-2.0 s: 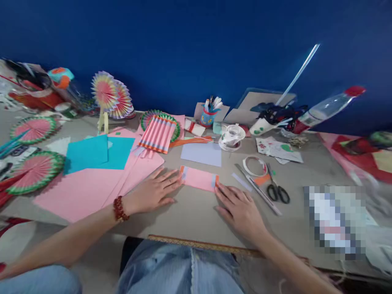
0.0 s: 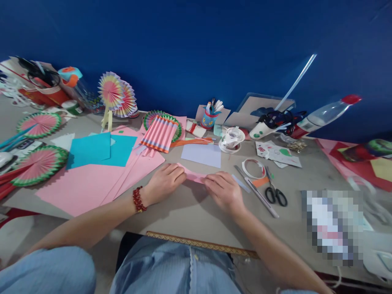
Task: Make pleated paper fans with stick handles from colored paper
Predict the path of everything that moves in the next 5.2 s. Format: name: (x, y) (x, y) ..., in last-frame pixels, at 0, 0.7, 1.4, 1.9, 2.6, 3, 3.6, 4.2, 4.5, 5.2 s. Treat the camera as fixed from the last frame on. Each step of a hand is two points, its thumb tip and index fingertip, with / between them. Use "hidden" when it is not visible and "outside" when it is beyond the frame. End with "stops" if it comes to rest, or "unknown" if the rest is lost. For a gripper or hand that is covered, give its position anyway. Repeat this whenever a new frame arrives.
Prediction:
left hand: (181, 177)/(184, 178) (178, 182)/(178, 185) (179, 174)/(178, 175) (180, 172)/(177, 174) (178, 171)/(177, 172) (179, 171)/(176, 172) (179, 171)/(176, 172) (179, 171)/(176, 172) (179, 171)/(176, 172) (175, 171)/(178, 164)
right hand: (207, 183)/(200, 182) (203, 188)/(202, 191) (203, 178)/(200, 179) (201, 178)/(201, 179) (201, 178)/(201, 179) (204, 178)/(204, 179) (208, 179)/(207, 181) (207, 179)/(207, 182) (206, 179)/(206, 181) (211, 181)/(198, 179)

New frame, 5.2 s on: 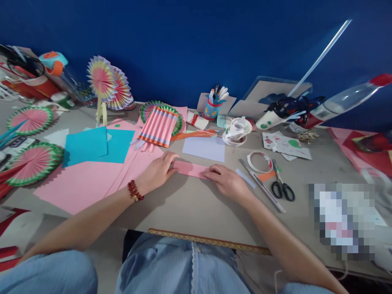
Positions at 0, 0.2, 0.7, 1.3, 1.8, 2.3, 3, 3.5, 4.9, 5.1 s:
pink folded paper with striped ends: (191, 170) (193, 170) (199, 171) (197, 171) (195, 169) (195, 171) (193, 164) (212, 172) (199, 169) (199, 170)
left hand: (177, 168)/(179, 160) (177, 168)/(181, 161) (180, 177)/(197, 174) (176, 197)/(187, 172) (173, 193)/(181, 170) (173, 196)/(180, 171) (187, 180)/(191, 164) (202, 178)/(209, 166) (185, 167)/(188, 168) (181, 169)/(187, 167)
right hand: (214, 177)/(201, 175) (215, 179)/(199, 176) (212, 180)/(200, 177) (219, 189)/(210, 178) (220, 188)/(211, 178) (221, 183)/(212, 177) (201, 178)/(202, 174) unknown

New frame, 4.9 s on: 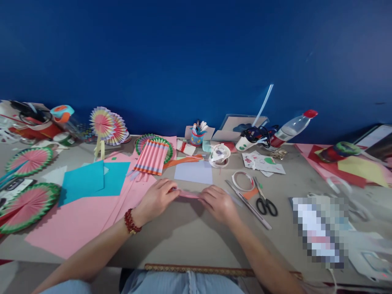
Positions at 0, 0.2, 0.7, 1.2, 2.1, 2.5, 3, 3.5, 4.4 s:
pink folded paper with striped ends: (189, 194) (190, 196) (189, 200) (188, 200) (186, 201) (188, 203) (188, 206) (192, 206) (193, 207)
left hand: (176, 194)/(179, 194) (173, 196)/(179, 193) (172, 204)/(174, 205) (174, 203)/(177, 203) (179, 206)/(181, 207) (182, 205)/(181, 203) (185, 207)/(183, 207) (191, 204)/(189, 206) (191, 200)/(189, 205)
right hand: (199, 199)/(199, 199) (204, 199)/(205, 202) (205, 208)/(200, 206) (202, 207)/(198, 205) (192, 207)/(189, 207) (195, 205)/(195, 204) (196, 205)/(198, 209) (195, 202)/(198, 205) (198, 201)/(200, 207)

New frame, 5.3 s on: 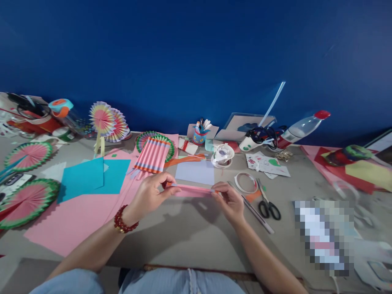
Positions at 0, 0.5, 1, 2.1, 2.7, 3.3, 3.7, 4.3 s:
pink folded paper with striped ends: (194, 191) (190, 192) (187, 192) (186, 204) (186, 204) (185, 202) stops
left hand: (179, 186)/(173, 188) (175, 185)/(170, 188) (174, 182)/(169, 186) (167, 207)/(171, 209) (170, 207)/(171, 209) (172, 198)/(172, 202) (173, 197)/(171, 199) (172, 195)/(171, 198)
right hand: (213, 193)/(214, 194) (205, 193)/(205, 195) (204, 192)/(205, 196) (205, 211)/(200, 210) (202, 211)/(199, 212) (199, 203)/(200, 205) stops

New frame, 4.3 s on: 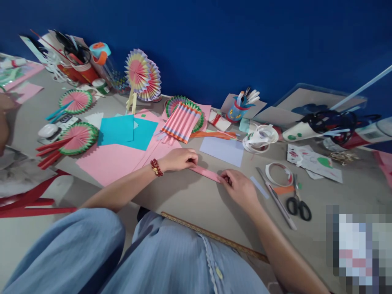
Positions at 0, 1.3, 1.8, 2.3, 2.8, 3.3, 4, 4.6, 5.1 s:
left hand: (195, 165)/(193, 167) (195, 165)/(193, 168) (196, 165)/(193, 168) (197, 165)/(193, 168) (196, 165)/(193, 168) (191, 168)/(210, 173) (184, 180)/(198, 170) (197, 169)/(200, 167) (198, 170)/(202, 169)
right hand: (220, 176)/(222, 180) (220, 177)/(222, 181) (224, 178)/(224, 181) (224, 178)/(224, 180) (223, 179)/(223, 181) (225, 181)/(213, 175) (235, 195)/(223, 183) (222, 180)/(221, 177) (223, 181)/(220, 178)

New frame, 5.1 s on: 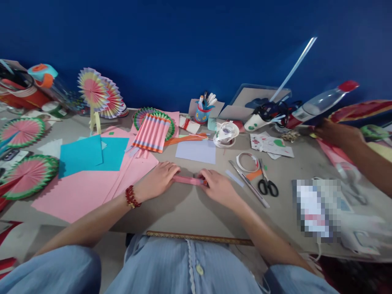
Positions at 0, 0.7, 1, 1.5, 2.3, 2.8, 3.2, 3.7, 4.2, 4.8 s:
left hand: (177, 177)/(180, 175) (173, 184)/(177, 184) (172, 188)/(177, 188) (183, 191)/(186, 189) (181, 190)/(182, 190) (174, 188)/(175, 188) (171, 188)/(174, 188) (172, 185)/(172, 187) (176, 185)/(175, 188) (176, 188)/(179, 188)
right hand: (202, 182)/(199, 180) (203, 186)/(200, 188) (204, 192)/(201, 193) (197, 191)/(196, 193) (198, 192)/(196, 191) (202, 191)/(200, 193) (204, 191)/(200, 191) (201, 190)/(200, 192) stops

